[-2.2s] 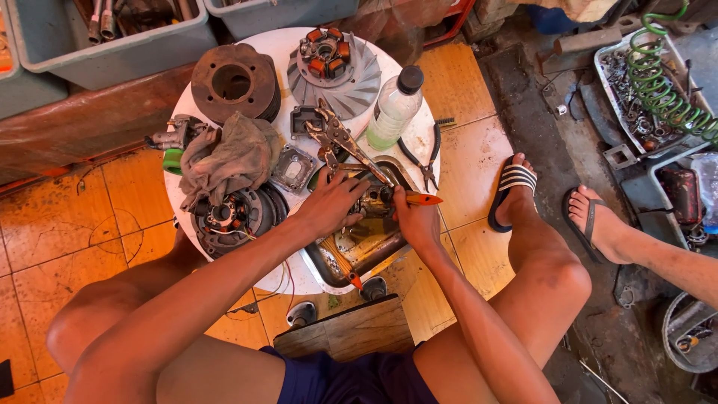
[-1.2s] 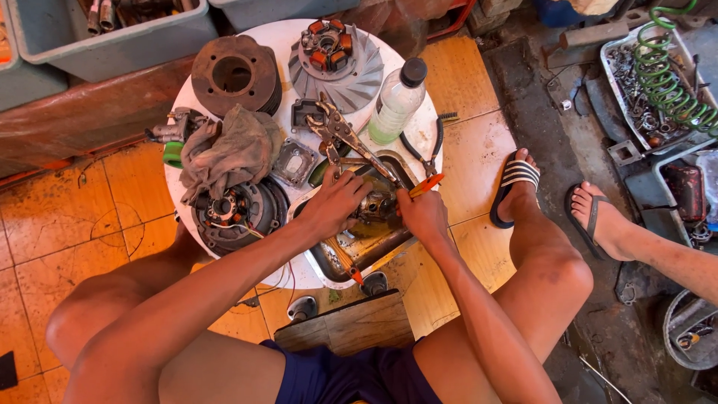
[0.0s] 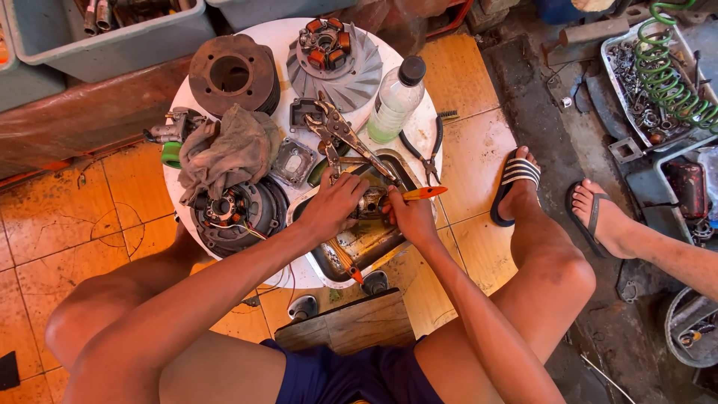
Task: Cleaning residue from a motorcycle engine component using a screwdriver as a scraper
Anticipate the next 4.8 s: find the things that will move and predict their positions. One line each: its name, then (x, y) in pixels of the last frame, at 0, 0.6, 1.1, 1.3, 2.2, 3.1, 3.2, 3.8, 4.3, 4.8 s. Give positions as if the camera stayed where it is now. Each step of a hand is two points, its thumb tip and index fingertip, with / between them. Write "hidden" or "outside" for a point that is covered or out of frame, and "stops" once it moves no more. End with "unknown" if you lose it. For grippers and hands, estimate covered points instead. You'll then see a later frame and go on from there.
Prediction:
left hand: (354, 218)/(365, 184) (355, 217)/(364, 182) (352, 222)/(368, 188) (354, 222)/(368, 188) (356, 203)/(365, 176) (357, 204)/(368, 175) (356, 204)/(368, 176) (354, 208)/(366, 176) stops
right hand: (389, 189)/(382, 213) (403, 188)/(394, 211) (395, 196)/(395, 219) (405, 190)/(410, 215) (388, 190)/(392, 203) (392, 187)/(387, 198) (395, 183)/(386, 196) (404, 188)/(394, 202) (396, 185)/(385, 205) (394, 185)/(387, 205)

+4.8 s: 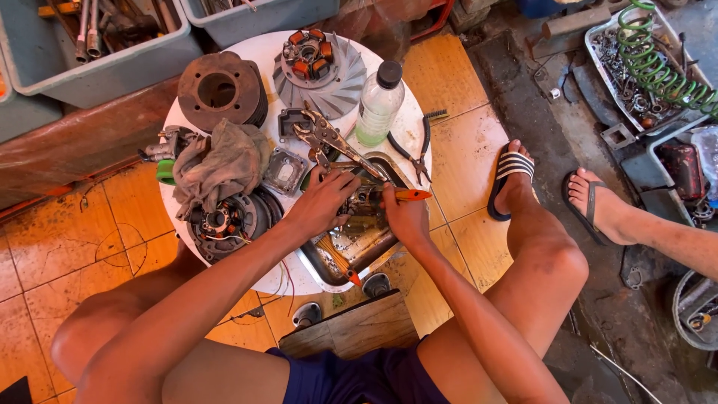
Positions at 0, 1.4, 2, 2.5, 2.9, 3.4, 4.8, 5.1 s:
right hand: (384, 187)/(380, 207) (383, 187)/(380, 208) (392, 194)/(405, 215) (385, 190)/(380, 209) (388, 189)/(388, 204) (399, 182)/(394, 196) (370, 192)/(368, 205) (374, 189)/(374, 205)

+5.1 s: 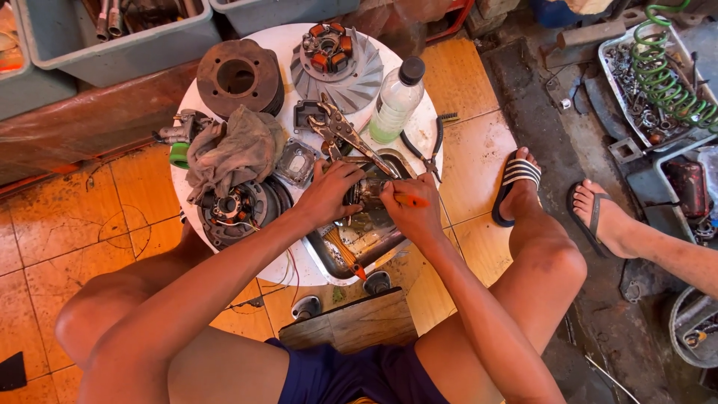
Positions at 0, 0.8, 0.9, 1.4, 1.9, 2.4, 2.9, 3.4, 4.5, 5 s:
paintbrush with orange-tipped handle: (402, 198) (415, 187) (426, 181) (419, 182) (408, 188) (415, 187) (414, 186) (399, 195) (430, 200) (408, 215)
left hand: (362, 208)/(364, 177) (362, 204)/(364, 171) (362, 206)/(364, 172) (367, 209)/(366, 180) (369, 214)/(362, 185) (369, 217)/(362, 187) (366, 206)/(361, 181) (363, 197)/(364, 174) stops
right hand: (388, 183)/(386, 199) (397, 188)/(404, 206) (411, 184)/(417, 204) (403, 186)/(411, 193) (387, 180)/(383, 201) (400, 181)/(398, 194) (396, 190)/(408, 208) (387, 188)/(392, 206) (414, 181)/(404, 200) (387, 194)/(396, 218)

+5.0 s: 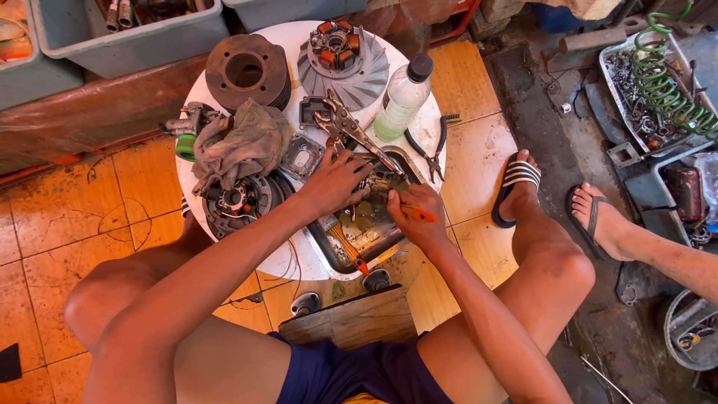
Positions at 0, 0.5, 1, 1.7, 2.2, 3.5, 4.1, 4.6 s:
paintbrush with orange-tipped handle: (411, 211) (433, 192) (417, 189) (428, 184) (423, 180) (426, 180) (428, 181) (415, 189)
small grimy metal piston: (371, 190) (373, 189) (367, 197) (371, 204) (372, 205) (371, 208) (373, 212) (372, 202)
left hand: (369, 189)/(370, 168) (368, 190)/(369, 169) (366, 211)/(368, 184) (373, 216)/(369, 189) (369, 226)/(367, 194) (371, 225)/(366, 194) (375, 233)/(367, 200) (368, 224)/(367, 188)
right hand: (391, 190)/(398, 214) (418, 184)/(416, 204) (407, 176)/(402, 187) (407, 175)/(400, 201) (400, 181)/(400, 203) (410, 177)/(407, 198) (415, 181)/(427, 199) (391, 185)/(392, 206)

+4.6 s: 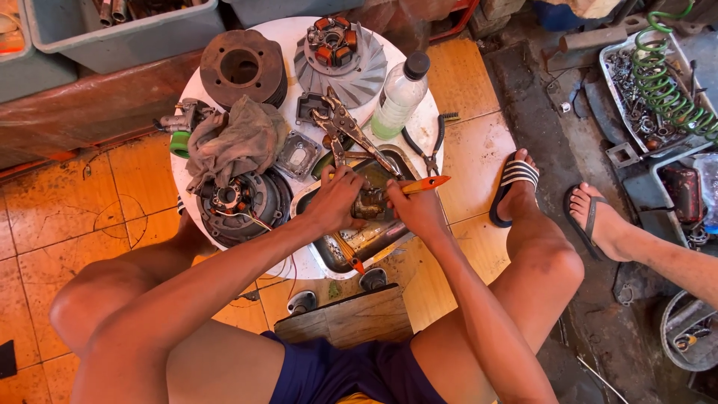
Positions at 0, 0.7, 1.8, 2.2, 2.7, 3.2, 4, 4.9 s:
paintbrush with orange-tipped handle: (412, 189) (421, 183) (425, 181) (396, 195) (400, 192) (414, 191) (418, 182) (409, 188)
left hand: (364, 223)/(363, 187) (363, 222)/(361, 192) (364, 233)/(359, 204) (363, 235)/(354, 207) (361, 235)/(356, 207) (361, 237)/(358, 206) (360, 227)/(358, 195) (361, 224)/(358, 195)
right hand: (387, 185)/(388, 206) (396, 173)/(390, 195) (396, 174)/(390, 196) (377, 190)/(380, 205) (379, 192)/(384, 208) (392, 200)/(400, 214) (399, 182)/(401, 202) (397, 192)/(409, 205)

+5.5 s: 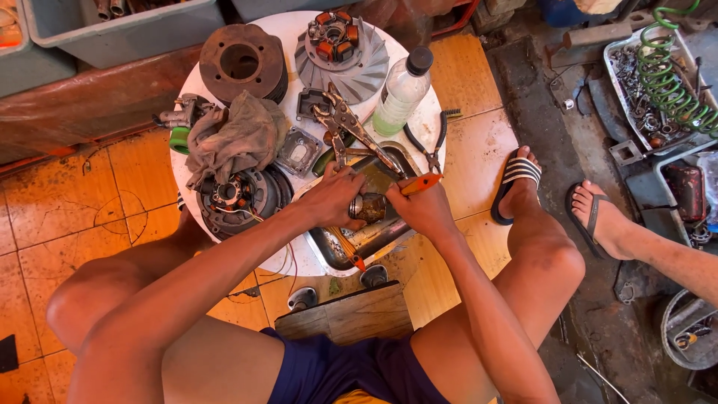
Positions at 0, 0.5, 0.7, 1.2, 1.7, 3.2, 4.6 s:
paintbrush with orange-tipped handle: (411, 189) (418, 183) (418, 182) (417, 185) (414, 182) (421, 177) (420, 180)
right hand: (393, 186)/(398, 199) (404, 190)/(417, 205) (405, 184)/(417, 204) (391, 177)/(386, 195) (392, 183)/(390, 203) (402, 177)/(401, 200) (392, 177)/(389, 201)

